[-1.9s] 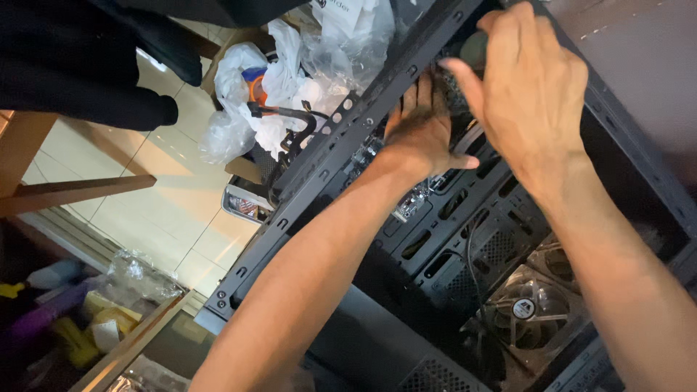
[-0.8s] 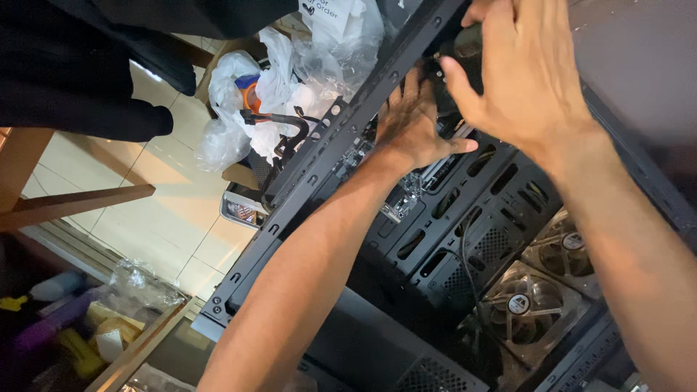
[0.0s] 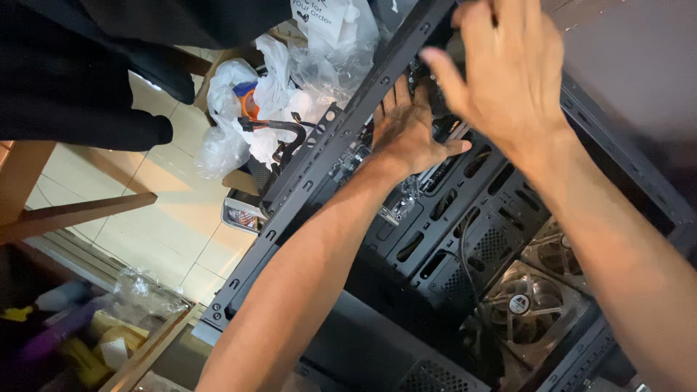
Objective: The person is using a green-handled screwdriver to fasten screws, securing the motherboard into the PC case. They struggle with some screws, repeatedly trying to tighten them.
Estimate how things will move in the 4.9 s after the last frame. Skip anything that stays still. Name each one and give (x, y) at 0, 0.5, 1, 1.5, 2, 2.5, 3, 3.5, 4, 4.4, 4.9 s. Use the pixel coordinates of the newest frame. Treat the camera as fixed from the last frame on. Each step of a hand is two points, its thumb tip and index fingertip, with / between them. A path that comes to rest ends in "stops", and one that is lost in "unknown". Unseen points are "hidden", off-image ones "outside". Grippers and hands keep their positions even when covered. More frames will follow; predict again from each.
green-handled screwdriver: (455, 50) (452, 42) (446, 39) (458, 42) (451, 40) (453, 40) (456, 42) (461, 45) (450, 39) (455, 37) (460, 40)
left hand: (471, 146)/(419, 79) (467, 142)/(426, 79) (471, 140)/(429, 78) (470, 141)/(425, 77) (468, 142)/(421, 81) (469, 141)/(422, 82) (469, 142)/(422, 81) (469, 142)/(424, 80) (477, 138)/(427, 80) (481, 133)/(428, 80) (483, 133)/(427, 77)
right hand: (424, 45)/(472, 31) (443, 52)/(461, 24) (442, 45)/(453, 21) (433, 52)/(468, 20) (415, 55)/(468, 20) (427, 53)/(463, 19) (422, 53)/(475, 25) (423, 47)/(482, 26) (422, 43)/(466, 22) (432, 48)/(470, 17) (432, 54)/(460, 20)

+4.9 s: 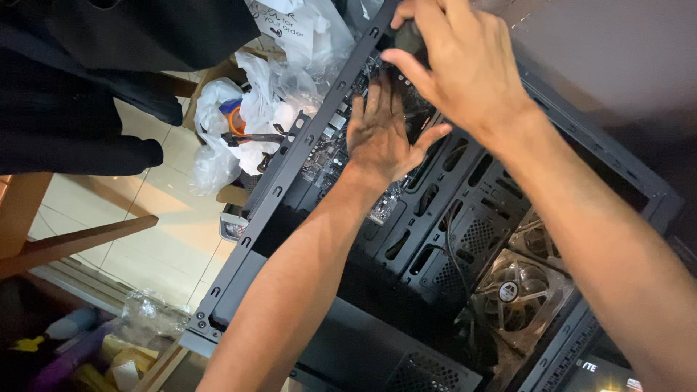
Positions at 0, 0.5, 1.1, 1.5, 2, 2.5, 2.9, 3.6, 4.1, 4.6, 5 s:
green-handled screwdriver: (408, 40) (404, 42) (409, 42) (403, 42) (403, 49) (409, 55) (406, 52) (417, 57) stops
left hand: (450, 126)/(393, 78) (445, 124)/(395, 81) (445, 127)/(394, 82) (442, 128)/(393, 88) (440, 127)/(392, 94) (438, 129)/(391, 83) stops
right hand: (385, 56)/(404, 22) (394, 57)/(406, 24) (387, 55)/(405, 22) (399, 56)/(398, 27) (389, 66)/(402, 37) (379, 62)/(414, 41) (390, 63)/(412, 40) (415, 74)/(412, 40) (416, 63)/(417, 39) stops

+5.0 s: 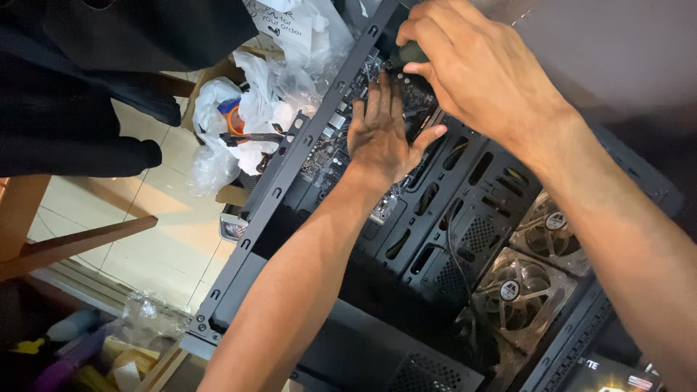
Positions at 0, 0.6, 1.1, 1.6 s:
green-handled screwdriver: (412, 53) (412, 54) (394, 80) (427, 81)
right hand: (411, 59)/(414, 38) (414, 64)/(411, 37) (400, 84)/(418, 65) (421, 95)/(447, 67)

